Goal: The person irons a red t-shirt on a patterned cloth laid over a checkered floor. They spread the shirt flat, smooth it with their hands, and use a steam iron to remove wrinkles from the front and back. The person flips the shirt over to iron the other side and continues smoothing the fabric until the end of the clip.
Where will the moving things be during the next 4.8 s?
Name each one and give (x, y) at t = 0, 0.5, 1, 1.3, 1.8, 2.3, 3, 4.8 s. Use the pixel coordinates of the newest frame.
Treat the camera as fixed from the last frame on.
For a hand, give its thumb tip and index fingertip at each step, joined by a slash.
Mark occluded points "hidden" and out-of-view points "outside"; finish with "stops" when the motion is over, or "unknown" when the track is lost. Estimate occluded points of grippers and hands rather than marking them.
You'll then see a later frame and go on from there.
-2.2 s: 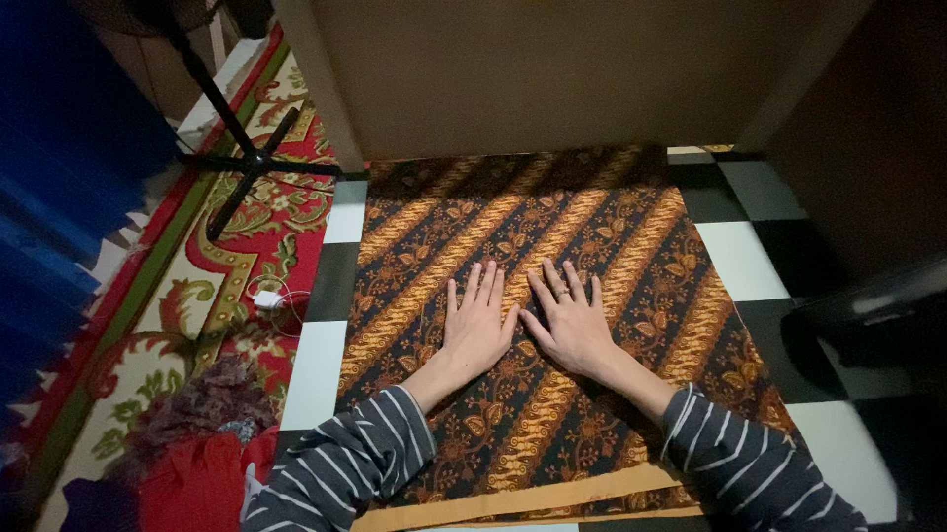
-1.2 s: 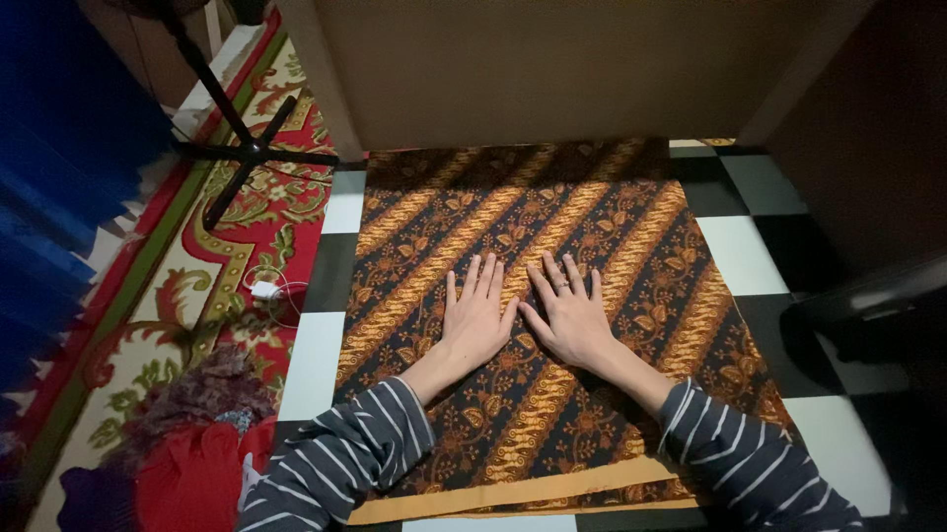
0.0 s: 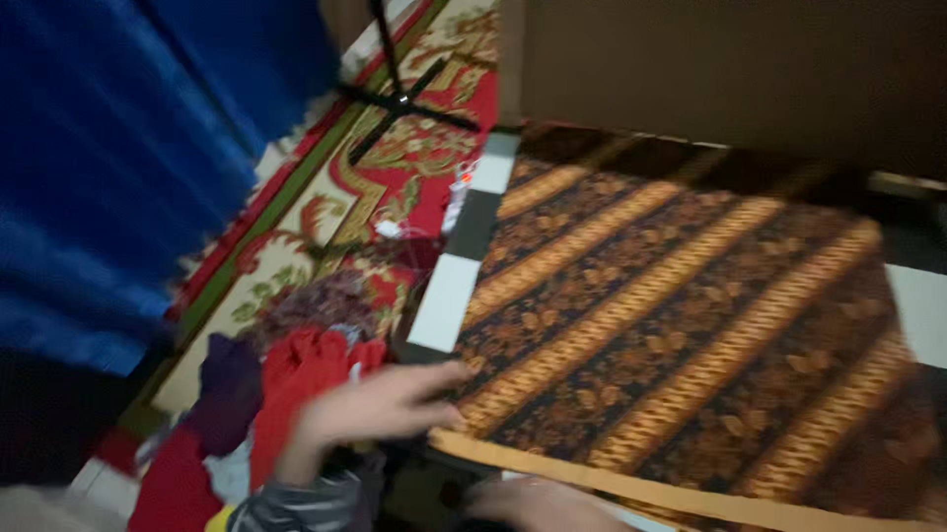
red t-shirt: hidden (272, 443) (300, 480) (468, 368) (637, 277) (651, 169) (836, 229) (682, 308)
left hand: (448, 418)/(460, 370) (315, 419)/(282, 397) (306, 430)/(314, 379) (431, 290)/(474, 277) (618, 72)/(645, 102) outside (593, 142)/(607, 133) (481, 79)/(482, 87)
right hand: (498, 519)/(477, 495) (270, 513)/(269, 492) (337, 520)/(339, 486) (631, 336)/(641, 301) (691, 310)/(686, 280) (616, 242)/(649, 205) outside outside

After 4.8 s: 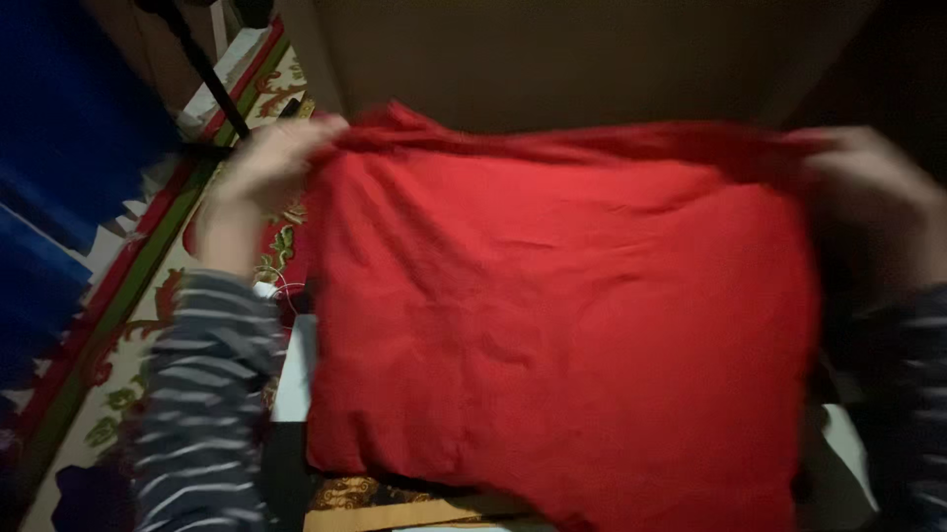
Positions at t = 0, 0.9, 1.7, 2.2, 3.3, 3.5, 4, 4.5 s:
red t-shirt: (562, 318) (555, 336) (562, 258) (546, 63) (558, 293) (560, 295) (562, 293) (526, 286)
left hand: (323, 130)/(332, 136) (365, 420)/(333, 402) (258, 176)/(291, 185) unknown
right hand: (779, 174)/(757, 162) (744, 472)/(796, 474) (886, 239)/(877, 270) outside/(935, 119) (785, 433)/(802, 426) (782, 434)/(801, 430) (809, 406)/(813, 399) (872, 427)/(889, 423)

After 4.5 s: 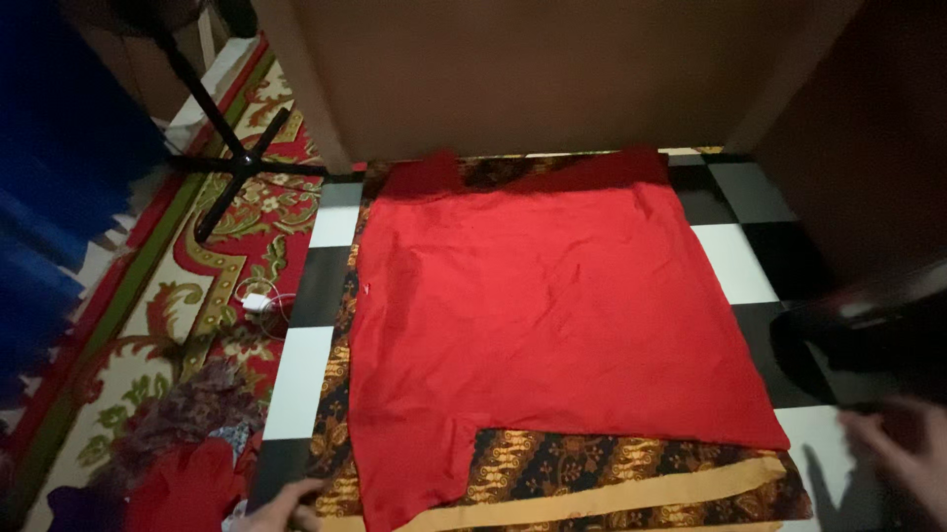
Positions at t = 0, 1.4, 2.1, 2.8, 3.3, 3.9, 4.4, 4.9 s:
red t-shirt: (540, 313) (540, 313) (540, 313) (540, 313) (540, 313) (540, 313) (497, 287) (509, 306)
steam iron with black handle: (882, 318) (591, 325) (659, 311) (568, 355) (500, 363) (468, 356) (470, 352) (627, 390)
left hand: (338, 510)/(324, 462) (469, 428)/(416, 376) (471, 427)/(418, 375) (465, 426)/(412, 375) (466, 430)/(408, 379) (360, 382)/(329, 358) (380, 390)/(363, 362) (445, 409)/(401, 370)
right hand: (853, 428)/(869, 423) (571, 331)/(605, 309) (646, 310)/(683, 297) (559, 366)/(596, 341) (494, 359)/(524, 326) (464, 359)/(496, 321) (464, 359)/(494, 321) (640, 403)/(648, 353)

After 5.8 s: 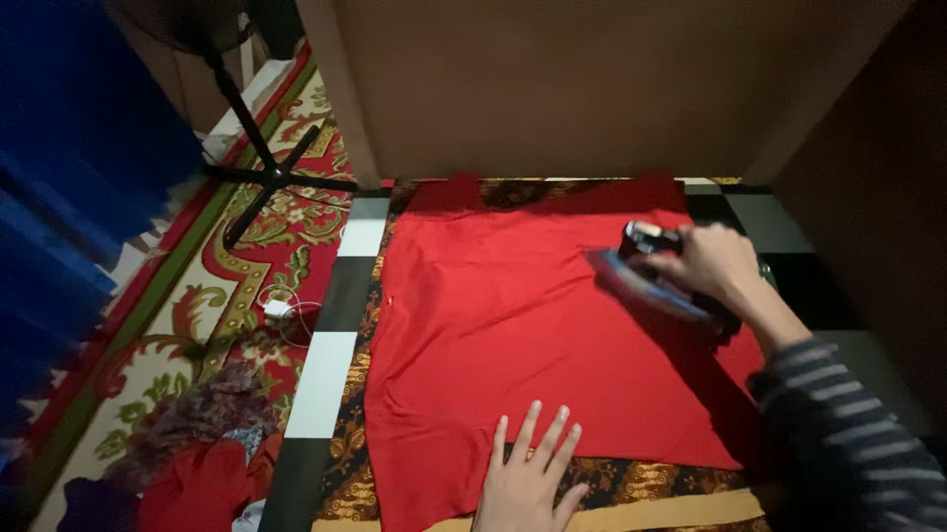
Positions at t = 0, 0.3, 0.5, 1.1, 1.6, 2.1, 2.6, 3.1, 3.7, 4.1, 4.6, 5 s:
steam iron with black handle: (663, 276) (667, 292) (688, 367) (666, 418) (603, 327) (553, 337) (511, 376) (504, 373) (710, 411) (664, 399) (570, 369) (668, 362)
left hand: (584, 490)/(573, 426) (586, 491)/(573, 425) (585, 493)/(573, 427) (590, 494)/(538, 414) (591, 496)/(535, 413) (588, 495)/(543, 419) (586, 497)/(576, 445) (585, 496)/(575, 449) (556, 498)/(550, 446) (465, 460)/(433, 398) (465, 461)/(430, 400) (458, 466)/(399, 401)
right hand: (643, 266)/(686, 265) (658, 288)/(696, 285) (700, 370)/(719, 356) (676, 423)/(679, 380) (588, 334)/(614, 306) (535, 337)/(569, 312) (506, 379)/(532, 347) (498, 380)/(528, 350) (715, 417)/(729, 388) (666, 407)/(693, 382) (562, 373)/(599, 349) (658, 353)/(696, 335)

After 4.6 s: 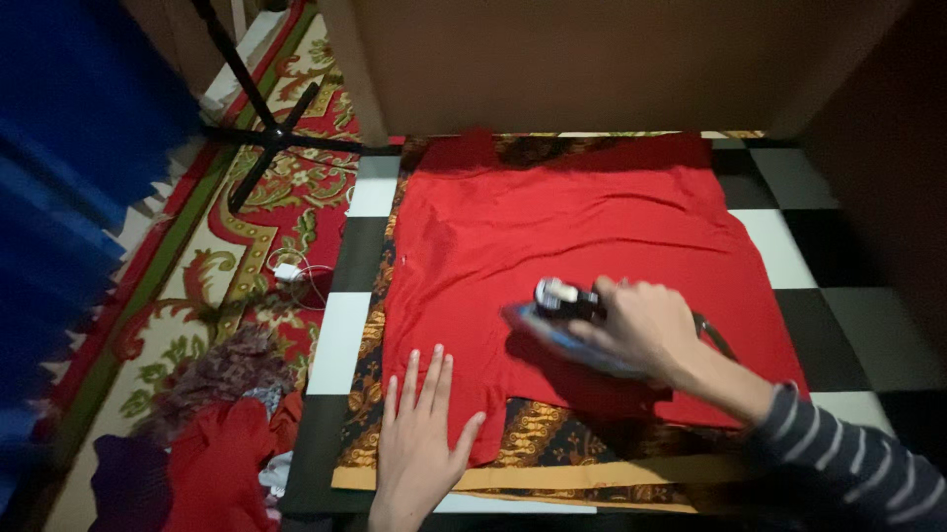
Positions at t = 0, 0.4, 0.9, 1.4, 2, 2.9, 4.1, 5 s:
steam iron with black handle: (584, 328) (685, 322) (745, 387) (545, 350) (496, 344) (646, 343) (458, 329) (455, 344)
left hand: (479, 415)/(444, 356) (471, 419)/(413, 356) (470, 419)/(412, 357) (475, 424)/(414, 361) (474, 427)/(402, 363) (471, 433)/(441, 387) (483, 462)/(484, 438) (388, 464)/(356, 423)
right hand: (577, 331)/(616, 308) (676, 313)/(716, 296) (766, 405)/(774, 343) (539, 357)/(570, 323) (492, 359)/(522, 311) (650, 354)/(655, 310) (451, 341)/(475, 302) (451, 355)/(473, 313)

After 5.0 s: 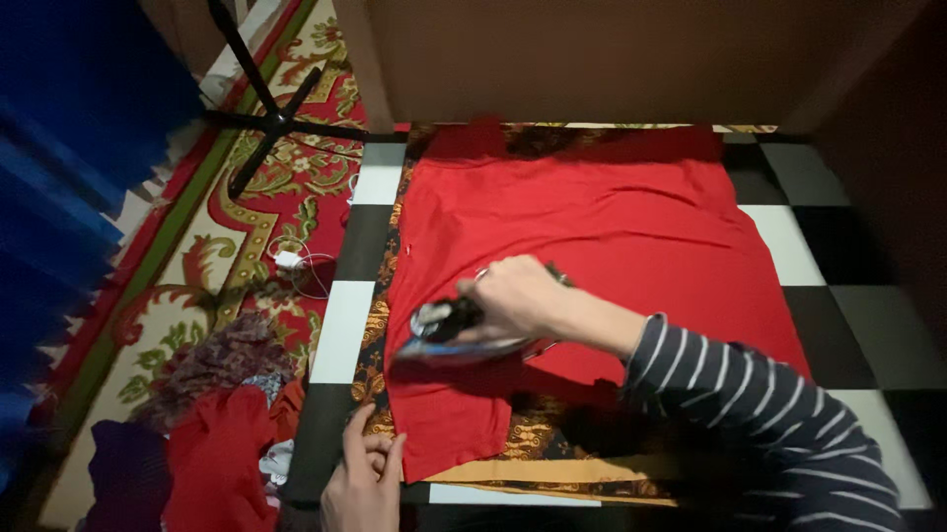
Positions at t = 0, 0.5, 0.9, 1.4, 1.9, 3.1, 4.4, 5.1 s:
steam iron with black handle: (466, 331) (682, 300) (572, 320) (465, 362) (451, 395) (738, 347) (671, 348) (649, 314)
left hand: (396, 448)/(365, 407) (409, 445)/(363, 409) (408, 446)/(379, 411) (405, 459)/(377, 427) (358, 429)/(328, 409) (509, 393)/(468, 336) stops
right hand: (462, 341)/(484, 300) (670, 301)/(690, 272) (569, 330)/(589, 290) (471, 376)/(484, 326) (464, 411)/(463, 363) (744, 348)/(760, 332) (675, 351)/(698, 320) (646, 321)/(681, 304)

